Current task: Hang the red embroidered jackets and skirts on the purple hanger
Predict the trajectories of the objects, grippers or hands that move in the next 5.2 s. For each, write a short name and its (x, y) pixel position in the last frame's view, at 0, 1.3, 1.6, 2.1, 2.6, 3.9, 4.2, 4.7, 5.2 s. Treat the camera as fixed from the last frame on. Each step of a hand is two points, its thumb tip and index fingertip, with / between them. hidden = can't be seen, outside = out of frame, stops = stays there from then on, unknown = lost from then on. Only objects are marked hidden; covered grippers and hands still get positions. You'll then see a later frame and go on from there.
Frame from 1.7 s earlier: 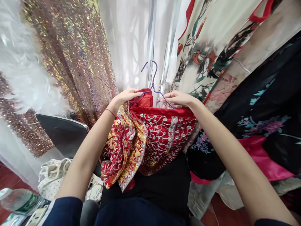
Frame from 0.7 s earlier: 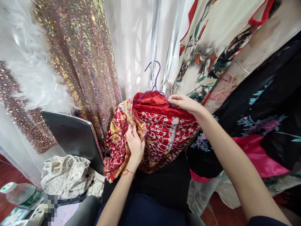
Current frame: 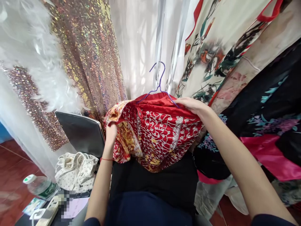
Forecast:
red jacket with gold embroidery: (123, 133) (123, 128) (158, 106) (135, 119) (144, 125) (160, 132) (160, 126) (153, 128) (154, 128)

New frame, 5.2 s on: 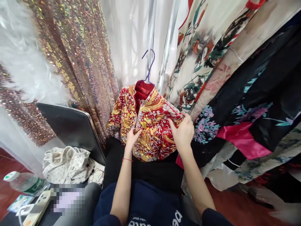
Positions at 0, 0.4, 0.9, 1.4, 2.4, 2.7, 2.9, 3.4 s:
red jacket with gold embroidery: (145, 121) (146, 121) (148, 118) (146, 120) (146, 117) (146, 118) (148, 117) (150, 111)
left hand: (141, 130)/(137, 131) (136, 113)/(133, 115) (148, 107)/(145, 112) (141, 106)/(138, 113) (139, 113)/(139, 121) (132, 137)/(134, 138) (133, 141)/(135, 142) (139, 147)/(138, 147)
right hand: (170, 118)/(179, 116) (155, 117)/(160, 113) (152, 108)/(160, 107) (149, 109)/(150, 111) (144, 107)/(143, 108) (141, 139)/(141, 140) (140, 145)/(140, 147) (145, 148)/(144, 149)

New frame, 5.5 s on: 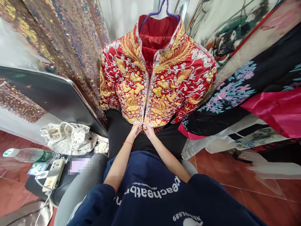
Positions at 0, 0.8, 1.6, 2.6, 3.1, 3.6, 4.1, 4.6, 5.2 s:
red jacket with gold embroidery: (153, 78) (151, 79) (151, 79) (152, 79) (152, 79) (153, 80) (154, 81) (151, 81) (150, 86)
right hand: (143, 123)/(145, 121) (142, 123)/(144, 122) (141, 123)/(140, 126) (142, 121)/(141, 122) (143, 121)/(142, 122) unknown

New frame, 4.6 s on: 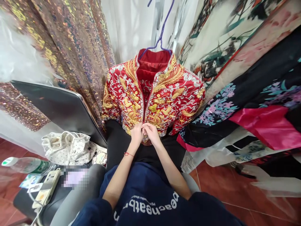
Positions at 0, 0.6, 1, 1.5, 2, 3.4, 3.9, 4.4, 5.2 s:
red jacket with gold embroidery: (150, 95) (149, 99) (149, 99) (150, 101) (150, 100) (149, 100) (151, 101) (148, 100) (150, 99)
left hand: (142, 127)/(143, 127) (143, 126)/(144, 126) (143, 115)/(144, 112) (146, 114)/(146, 112) (147, 113)/(147, 110) (139, 52)/(138, 50) (139, 52)/(139, 51) (126, 75)/(123, 66) (119, 59)/(113, 74)
right hand: (142, 124)/(142, 128) (141, 107)/(139, 112) (144, 107)/(142, 112) (146, 82)/(144, 91) (148, 79)/(145, 87) (171, 60)/(172, 61) (172, 59)/(172, 58) (181, 82)/(189, 73) (185, 71)/(187, 78)

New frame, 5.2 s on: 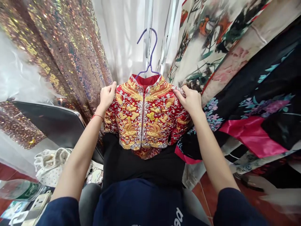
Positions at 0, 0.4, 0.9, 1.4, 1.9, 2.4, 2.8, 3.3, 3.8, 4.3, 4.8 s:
left hand: (116, 81)/(111, 93) (134, 88)/(124, 91) (132, 90)/(123, 93) (132, 91)/(123, 94) (133, 92)/(123, 95) (133, 92)/(123, 95) (133, 92)/(124, 95) (133, 92)/(125, 93) (144, 127)/(141, 132) (139, 132)/(138, 136) (138, 135)/(136, 139)
right hand: (174, 89)/(177, 94) (161, 86)/(166, 89) (161, 88)/(166, 83) (142, 98)/(143, 103) (145, 101)/(146, 98) (146, 99)/(146, 102) (144, 97)/(141, 103) (146, 102)/(145, 110) (143, 129)/(145, 135) (141, 135)/(140, 139) (138, 141)/(139, 142)

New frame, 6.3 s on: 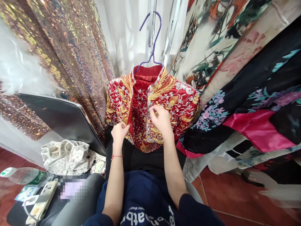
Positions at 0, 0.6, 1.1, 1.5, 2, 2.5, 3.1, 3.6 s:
red jacket with gold embroidery: (150, 108) (152, 110) (161, 111) (163, 118) (174, 124) (186, 147) (160, 137) (141, 155)
left hand: (129, 125)/(126, 130) (105, 104)/(109, 100) (115, 85)/(104, 72) (153, 90)/(154, 77) (172, 98)/(170, 87) (169, 98)/(169, 88) (151, 137)/(153, 131) (115, 152)/(124, 150)
right hand: (148, 115)/(150, 115) (156, 76)/(161, 80) (162, 77)/(162, 83) (162, 83)/(162, 87) (186, 94)/(184, 100) (215, 134)/(203, 137) (150, 136)/(146, 123) (159, 146)/(160, 127)

